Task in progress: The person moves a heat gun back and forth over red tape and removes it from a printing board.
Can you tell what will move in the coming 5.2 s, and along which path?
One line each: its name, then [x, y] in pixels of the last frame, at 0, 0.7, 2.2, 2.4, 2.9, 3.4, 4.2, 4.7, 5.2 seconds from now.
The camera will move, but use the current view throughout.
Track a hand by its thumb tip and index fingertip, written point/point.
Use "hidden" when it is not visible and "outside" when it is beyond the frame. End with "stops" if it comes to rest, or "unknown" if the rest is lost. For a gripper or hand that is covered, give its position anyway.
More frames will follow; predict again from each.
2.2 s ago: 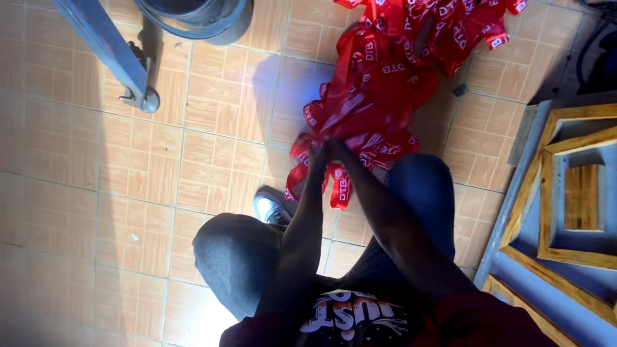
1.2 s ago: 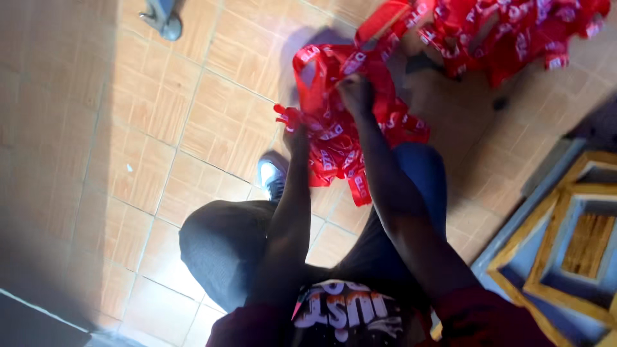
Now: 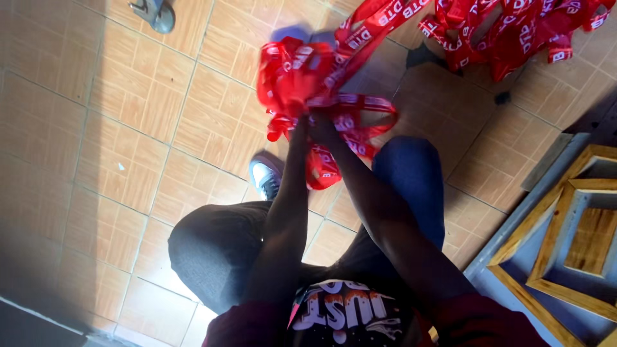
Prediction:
red printed ribbon bundle: [313, 96] [264, 94] [208, 79] [210, 81] [214, 73] [211, 75] [233, 106] stops
red printed ribbon bundle: [511, 31] [511, 31] [511, 31] [511, 31] [511, 31] [511, 31] [511, 31] outside outside
left hand: [310, 110]/[305, 121] [278, 128]/[304, 130] [234, 111]/[238, 116] [288, 112]/[292, 119] [276, 106]/[277, 105] [276, 109]/[252, 114] [383, 70]/[379, 50] [448, 99]/[457, 66] [438, 109]/[454, 78]
right hand: [305, 124]/[308, 114] [325, 86]/[350, 74] [286, 120]/[288, 114] [294, 104]/[297, 102] [317, 68]/[325, 57] [284, 110]/[283, 95] [443, 33]/[446, 21] [453, 77]/[475, 55] [440, 90]/[447, 85]

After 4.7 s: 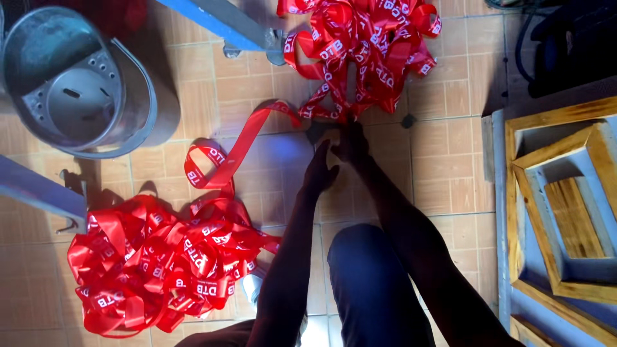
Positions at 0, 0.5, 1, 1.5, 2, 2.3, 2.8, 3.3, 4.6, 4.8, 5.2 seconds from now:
red printed ribbon bundle: [362, 53] [358, 52] [351, 64] [357, 55] [352, 79] [347, 81] [352, 84] [351, 83] [347, 100] [347, 99] [346, 110]
left hand: [337, 165]/[328, 139] [343, 171]/[339, 144] [342, 172]/[329, 150] [331, 148]/[328, 141] [265, 178]/[266, 160] [288, 221]/[288, 212] [253, 230]/[268, 196] [303, 230]/[309, 230] [292, 235]/[295, 231] [266, 187]/[287, 184] [332, 228]/[331, 221]
right hand: [332, 147]/[336, 125] [336, 157]/[340, 150] [336, 162]/[330, 153] [327, 161]/[328, 159] [302, 248]/[303, 244] [284, 182]/[274, 179] [283, 250]/[285, 252] [302, 177]/[289, 176] [315, 158]/[314, 159] [288, 232]/[284, 230] [317, 163]/[316, 169]

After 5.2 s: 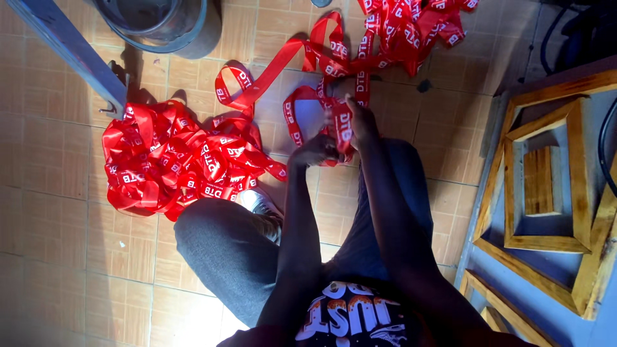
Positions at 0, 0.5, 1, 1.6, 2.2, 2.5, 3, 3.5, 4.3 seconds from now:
red printed ribbon bundle: [386, 56] [392, 66] [390, 74] [402, 66] [390, 73] [390, 78] [401, 65] [383, 76] [369, 99]
left hand: [346, 160]/[347, 155] [344, 139]/[343, 136] [323, 120]/[324, 111] [332, 139]/[310, 123] [351, 150]/[347, 147] [348, 144]/[342, 129] [354, 153]/[351, 145] [359, 144]/[337, 122] [353, 125]/[330, 107]
right hand: [346, 98]/[343, 105] [388, 95]/[384, 98] [340, 131]/[344, 136] [369, 139]/[362, 136] [361, 129]/[365, 125] [365, 118]/[365, 102] [364, 145]/[368, 147] [372, 152]/[364, 159] [362, 157]/[361, 153]

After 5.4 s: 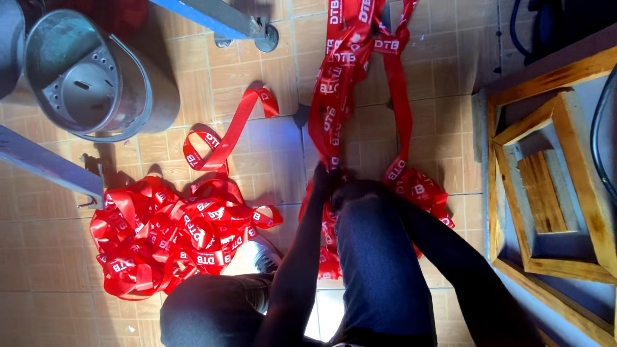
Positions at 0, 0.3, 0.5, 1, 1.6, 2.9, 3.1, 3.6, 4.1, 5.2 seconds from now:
red printed ribbon bundle: [347, 140] [349, 151] [347, 155] [341, 164] [340, 170] [322, 175] [324, 179] [317, 181] [308, 198] [271, 221]
left hand: [343, 167]/[334, 159] [348, 204]/[346, 203] [355, 230]/[353, 217] [310, 143]/[307, 143] [344, 161]/[334, 140] [297, 120]/[292, 125] [291, 122]/[282, 127] [275, 130]/[261, 115] [269, 171]/[280, 157] [180, 199]/[196, 193]
right hand: [341, 214]/[339, 207] [339, 145]/[341, 146] [332, 152]/[333, 144] [317, 180]/[316, 172] [323, 123]/[328, 117] [305, 147]/[307, 137] [301, 150]/[308, 141] [305, 187]/[310, 170] [272, 175]/[271, 167] [249, 224]/[252, 224]

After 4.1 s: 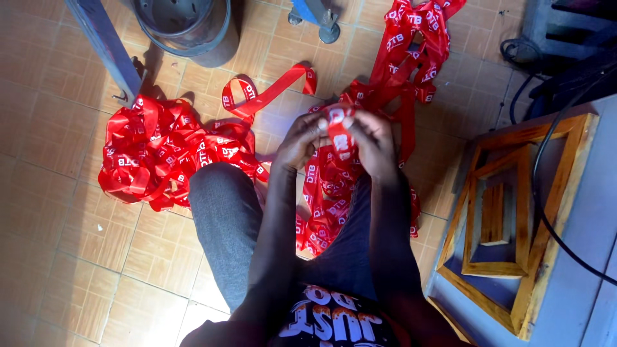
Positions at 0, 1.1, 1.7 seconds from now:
red printed ribbon bundle: [349, 154] [335, 144] [325, 136]
left hand: [328, 121]/[336, 116] [294, 89]/[305, 91] [274, 102]/[280, 91]
right hand: [335, 121]/[334, 116] [305, 148]/[305, 151] [300, 163]/[306, 164]

